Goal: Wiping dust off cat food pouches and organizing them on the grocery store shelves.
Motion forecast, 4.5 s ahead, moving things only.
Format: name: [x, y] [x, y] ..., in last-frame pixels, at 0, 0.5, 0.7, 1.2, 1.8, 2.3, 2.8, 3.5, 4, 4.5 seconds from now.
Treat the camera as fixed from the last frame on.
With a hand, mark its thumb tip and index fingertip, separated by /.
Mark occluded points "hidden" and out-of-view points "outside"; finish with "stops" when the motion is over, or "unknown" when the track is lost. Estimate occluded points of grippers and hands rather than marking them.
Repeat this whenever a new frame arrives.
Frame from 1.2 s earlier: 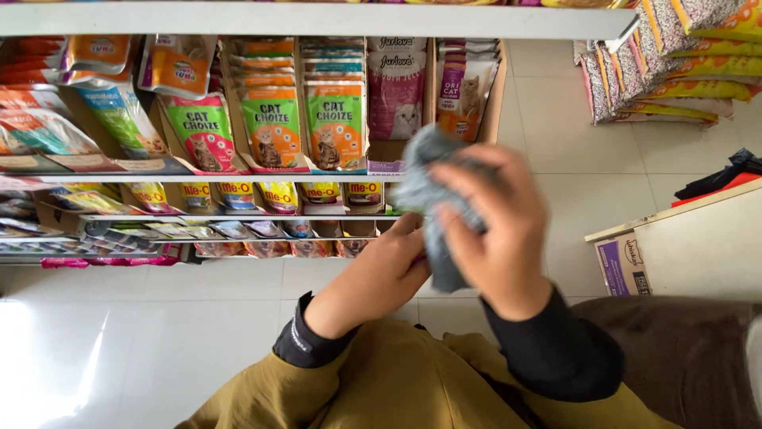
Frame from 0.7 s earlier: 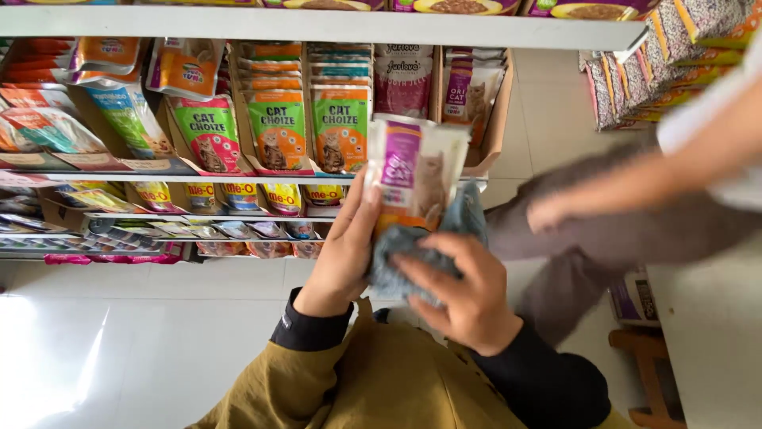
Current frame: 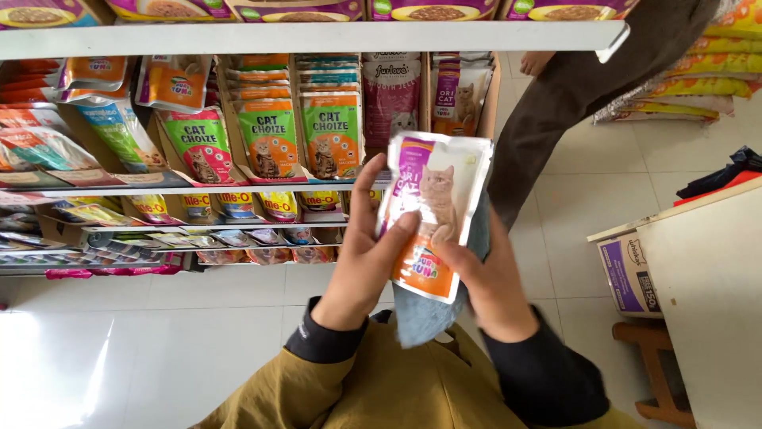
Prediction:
blue-grey cleaning cloth: [431, 304] [415, 267] [445, 208] [421, 269] [443, 244] [487, 178] [488, 195] [571, 242] [533, 151] [491, 157]
Ori Cat tuna pouch: [431, 214] [410, 201] [415, 220] [402, 192] [391, 182] [444, 213] [444, 196] [491, 237] [476, 116] [455, 102]
left hand: [405, 217]/[375, 163] [339, 188]/[431, 179] [374, 208]/[436, 214] [358, 188]/[424, 180] [345, 163]/[409, 154] [400, 193]/[469, 219] [398, 181]/[458, 175] [471, 221]/[476, 219] [442, 195]/[449, 189] [506, 177]/[470, 148]
right hand: [442, 229]/[464, 178] [404, 289]/[390, 265] [443, 210]/[451, 187] [417, 267]/[415, 246] [444, 248]/[442, 230] [482, 179]/[487, 153] [489, 207]/[494, 181] [538, 215]/[539, 139] [503, 104]/[503, 91] [457, 90]/[469, 76]

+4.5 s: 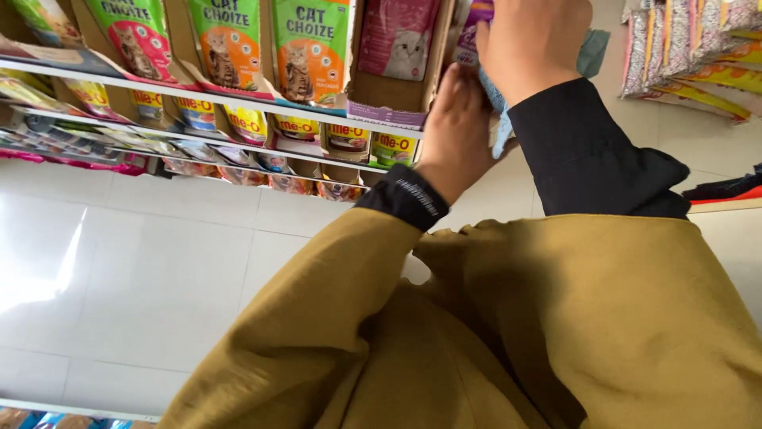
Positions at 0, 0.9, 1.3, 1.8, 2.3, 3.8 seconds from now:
blue-grey cleaning cloth: [505, 113] [509, 146] [421, 164] [186, 77] [184, 44] [469, 190]
Ori Cat tuna pouch: hidden hidden hidden outside outside [505, 127]
left hand: [515, 142]/[483, 98] [485, 143]/[479, 89] [335, 134]/[346, 101] [117, 32]/outside [98, 36]/outside [395, 111]/[492, 113]
right hand: [485, 13]/outside [489, 77]/[478, 47] [391, 79]/[391, 75] outside outside [468, 220]/[458, 173]

